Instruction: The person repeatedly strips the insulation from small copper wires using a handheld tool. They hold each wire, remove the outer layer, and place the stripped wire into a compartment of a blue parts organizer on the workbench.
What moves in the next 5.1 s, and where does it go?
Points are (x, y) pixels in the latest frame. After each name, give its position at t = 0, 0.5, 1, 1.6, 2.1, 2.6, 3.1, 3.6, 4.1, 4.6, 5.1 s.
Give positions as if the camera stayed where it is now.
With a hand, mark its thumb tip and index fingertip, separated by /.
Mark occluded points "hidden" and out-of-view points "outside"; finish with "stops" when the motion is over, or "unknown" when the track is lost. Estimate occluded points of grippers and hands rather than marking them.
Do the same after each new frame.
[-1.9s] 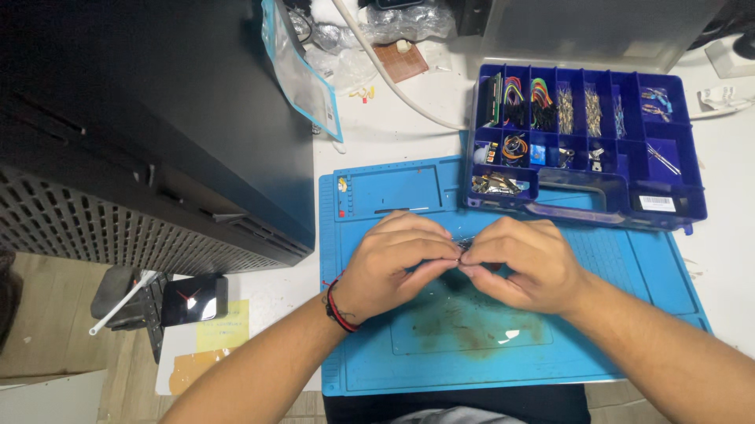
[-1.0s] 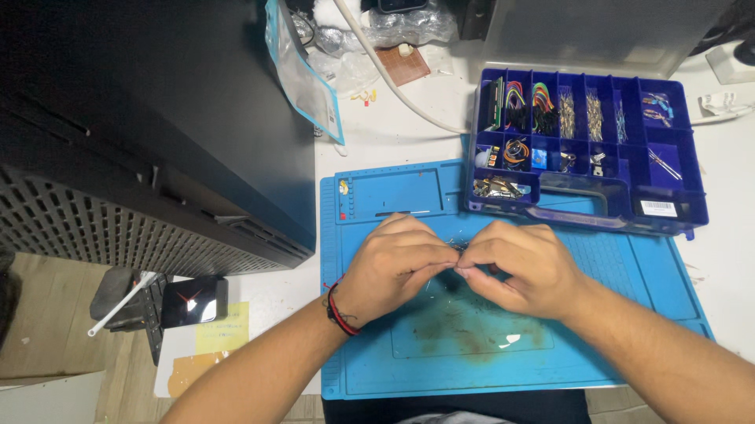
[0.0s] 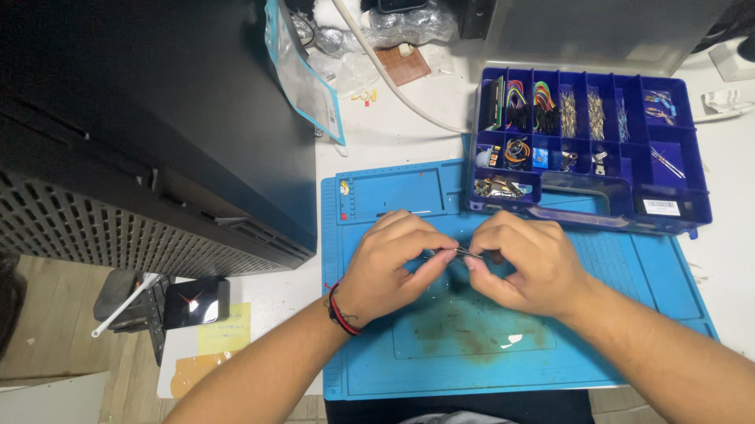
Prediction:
left hand: (451, 251)/(456, 245) (460, 262)/(459, 237) (456, 252)/(455, 246) (448, 246)/(449, 239) (447, 242)/(452, 238) (445, 245)/(455, 239) (445, 243)/(449, 239) (447, 247)/(450, 243) (446, 248)/(451, 244) (448, 244)/(444, 235) (450, 241)/(453, 235)
right hand: (464, 256)/(470, 255) (466, 244)/(467, 245) (456, 251)/(460, 250) (463, 245)/(465, 244) (458, 252)/(462, 246) (465, 240)/(465, 244) (466, 238)/(466, 241) (463, 242)/(457, 246) (465, 241)/(462, 248) (468, 244)/(468, 219) (447, 269)/(451, 214)

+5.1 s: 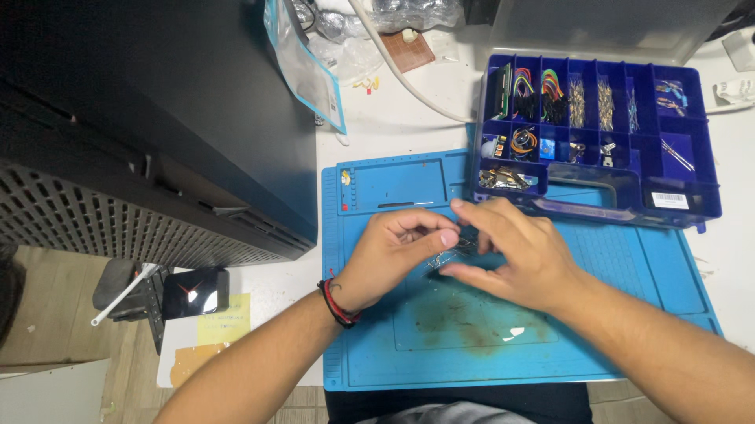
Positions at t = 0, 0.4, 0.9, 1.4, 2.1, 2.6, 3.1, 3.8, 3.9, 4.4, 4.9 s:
small resistor with thin wire leads: (453, 239) (452, 239) (454, 240) (536, 156) hidden hidden hidden hidden hidden hidden hidden
left hand: (455, 234)/(458, 228) (455, 235)/(460, 229) (453, 238)/(456, 233) (445, 225)/(448, 207) (432, 224)/(447, 211) (442, 263)/(442, 247) (447, 250)/(437, 250) (448, 246)/(448, 240) stops
right hand: (451, 263)/(456, 206) (450, 255)/(453, 204) (450, 260)/(453, 207) (521, 176)/(558, 117) (599, 126)/(659, 121) (497, 241)/(521, 232) (469, 249)/(475, 247) (469, 236)/(463, 236) (472, 232)/(464, 234) (473, 231)/(465, 231) (474, 236)/(470, 238)

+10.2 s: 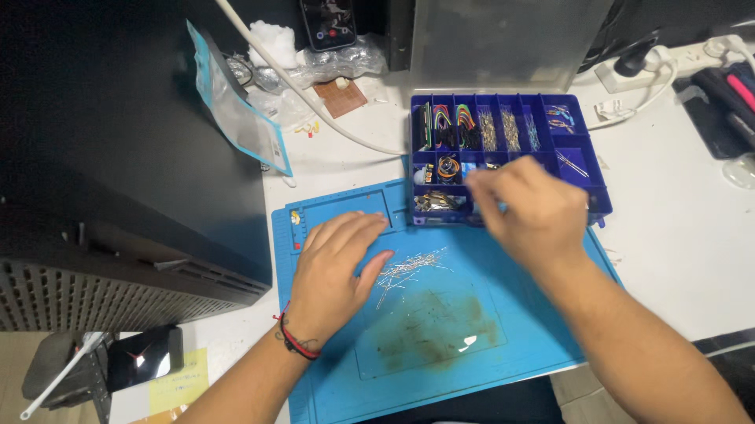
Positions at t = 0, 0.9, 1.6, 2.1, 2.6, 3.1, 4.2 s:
small resistor with thin wire leads: hidden hidden hidden (400, 264) (401, 247) (406, 266) (406, 264)
left hand: (390, 253)/(388, 224) (378, 295)/(372, 272) (384, 272)/(371, 276) (390, 271)/(383, 270) (384, 259)/(390, 250) (404, 275)/(409, 257) (400, 268)/(403, 257)
right hand: (475, 175)/(481, 187) (415, 270)/(412, 260) (418, 271)/(425, 269) (411, 263)/(413, 260) (421, 245)/(417, 246) (407, 261)/(409, 257) (411, 264)/(412, 263)

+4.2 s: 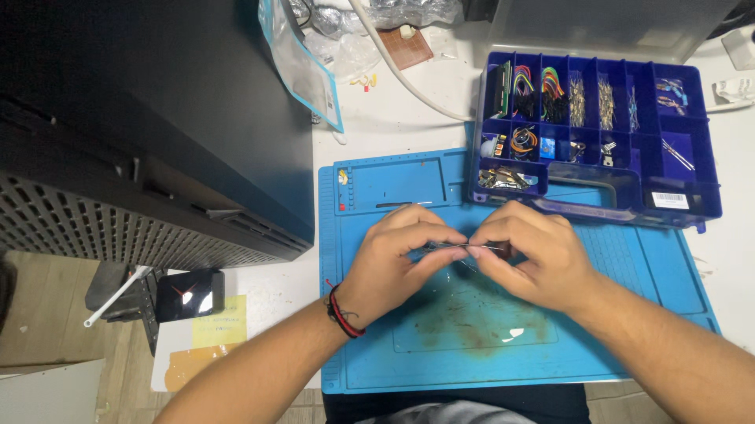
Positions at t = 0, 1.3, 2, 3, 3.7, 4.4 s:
left hand: (459, 249)/(466, 238) (457, 248)/(470, 244) (463, 254)/(470, 248) (462, 260)/(463, 258) (451, 238)/(454, 220) (439, 263)/(439, 248)
right hand: (472, 246)/(473, 245) (470, 247)/(471, 248) (471, 251)/(472, 248) (471, 252)/(473, 254) (632, 105)/(642, 82) (471, 271)/(463, 245)

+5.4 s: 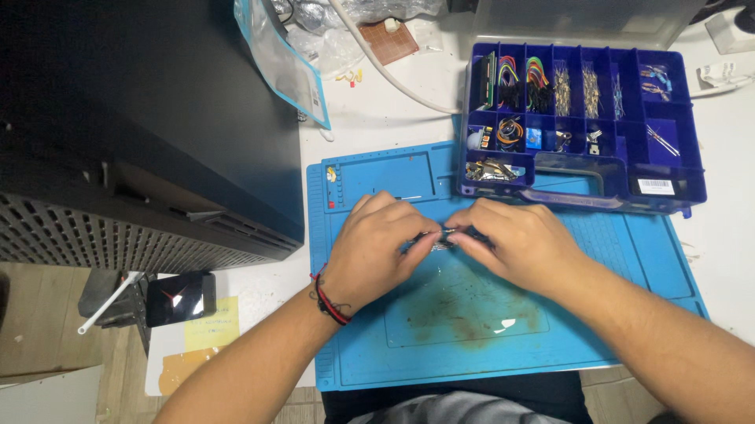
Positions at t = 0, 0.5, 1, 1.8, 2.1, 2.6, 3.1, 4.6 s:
right hand: (456, 237)/(456, 230) (456, 236)/(456, 231) (458, 234)/(458, 231) (461, 232)/(461, 225) (460, 230)/(456, 228) (460, 229)/(457, 228) (459, 231)/(455, 235) (465, 220)/(463, 216)

